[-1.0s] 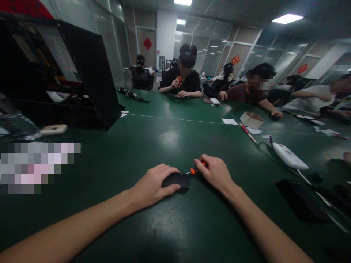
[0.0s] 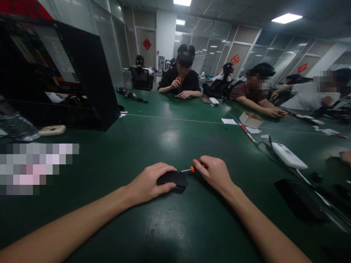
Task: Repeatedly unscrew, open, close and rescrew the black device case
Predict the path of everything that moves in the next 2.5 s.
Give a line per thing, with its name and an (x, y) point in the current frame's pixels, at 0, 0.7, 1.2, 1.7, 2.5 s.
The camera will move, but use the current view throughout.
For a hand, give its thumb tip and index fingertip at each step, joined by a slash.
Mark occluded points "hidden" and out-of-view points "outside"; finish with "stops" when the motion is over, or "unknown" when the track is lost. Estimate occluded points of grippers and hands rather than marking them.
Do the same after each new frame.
orange and black screwdriver: (196, 168) (188, 169) (188, 166) (193, 166) (184, 168)
black case base with green circuit board: (175, 188) (176, 189) (172, 186) (170, 186) (168, 184)
left hand: (173, 184)/(177, 173) (173, 185)/(174, 169) (167, 183)/(170, 167) stops
right hand: (193, 161)/(201, 170) (186, 172)/(187, 169) (189, 169)/(185, 166) (194, 168)/(189, 165) (185, 172)/(180, 169)

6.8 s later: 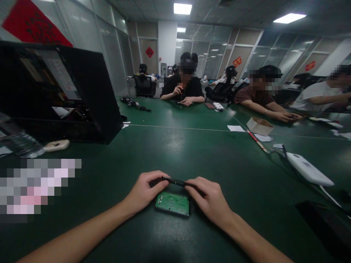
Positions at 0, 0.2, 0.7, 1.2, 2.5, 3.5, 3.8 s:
black case cover: (176, 182) (179, 179) (176, 181) (175, 186) (176, 185) (171, 173) (172, 174)
black case base with green circuit board: (173, 204) (173, 204) (173, 204) (173, 204) (173, 204) (280, 165) (282, 174)
left hand: (169, 181)/(172, 183) (168, 180)/(170, 182) (166, 178)/(170, 180) (165, 178)/(170, 180) (167, 179)/(166, 187) (163, 171)/(164, 174) (163, 172)/(165, 175)
right hand: (188, 186)/(183, 183) (188, 181)/(186, 174) (189, 178)/(184, 170) (188, 182)/(183, 177) (190, 179)/(185, 177) (270, 164)/(282, 167) (264, 163)/(283, 168)

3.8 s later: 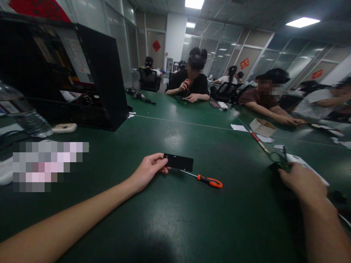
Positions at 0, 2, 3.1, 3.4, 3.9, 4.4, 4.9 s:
black case cover: (178, 162) (282, 169) (287, 174) stops
black case base with green circuit board: (282, 172) (286, 181) stops
black case cover: (317, 213) (317, 213) (317, 213) (318, 215) (203, 185) (180, 183) (181, 183)
black case base with green circuit board: (313, 222) (313, 222) (313, 222) (312, 225) (200, 195) (183, 193) (183, 193)
left hand: (170, 159)/(171, 163) (172, 173)/(179, 175) (172, 175)/(180, 178) (172, 175)/(180, 178) (172, 173)/(179, 167) (179, 193)/(185, 177) (180, 189)/(186, 177)
right hand: (267, 159)/(284, 165) (283, 171)/(284, 164) (306, 192)/(315, 205) (308, 208)/(325, 223) (205, 200)/(212, 194) (194, 181)/(197, 179) (201, 179)/(205, 180)

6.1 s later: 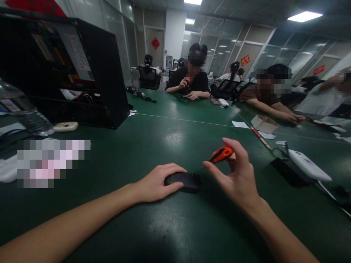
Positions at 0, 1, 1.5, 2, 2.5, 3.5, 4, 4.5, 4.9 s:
orange and black screwdriver: (214, 159) (205, 156) (205, 157) (208, 159) (209, 156) stops
right hand: (206, 162)/(221, 137) (197, 162)/(210, 134) (197, 165)/(210, 136) (199, 163)/(215, 137) (199, 162)/(213, 135) (201, 163)/(217, 137) (204, 162)/(220, 136) stops

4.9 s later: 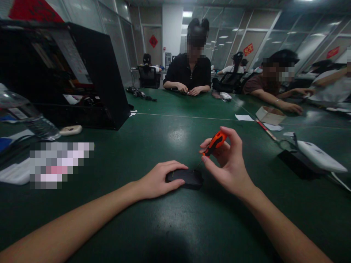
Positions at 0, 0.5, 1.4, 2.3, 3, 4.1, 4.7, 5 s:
orange and black screwdriver: (210, 150) (209, 151) (201, 161) (200, 158) (202, 158) (228, 160) (221, 156) (220, 156)
right hand: (202, 159)/(218, 128) (201, 159)/(219, 128) (194, 169)/(216, 139) (196, 168)/(208, 137) (194, 168)/(211, 137) (223, 156)/(244, 138) (217, 153)/(234, 138) (216, 151)/(231, 140)

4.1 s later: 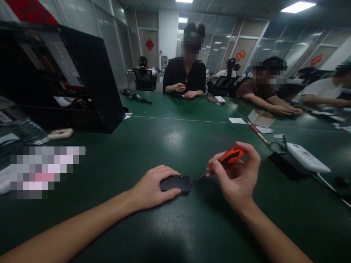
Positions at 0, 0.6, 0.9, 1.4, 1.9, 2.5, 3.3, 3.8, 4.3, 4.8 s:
orange and black screwdriver: (218, 164) (213, 159) (212, 160) (225, 185) (220, 179) (206, 181) (194, 177) (192, 172) stops
right hand: (214, 160)/(233, 142) (209, 156)/(225, 142) (207, 154)/(222, 143) (222, 190)/(229, 186) (214, 186)/(224, 185) (198, 188)/(208, 184) (193, 175)/(194, 173) (192, 171)/(190, 170) (186, 176)/(186, 172) (187, 176)/(186, 172)

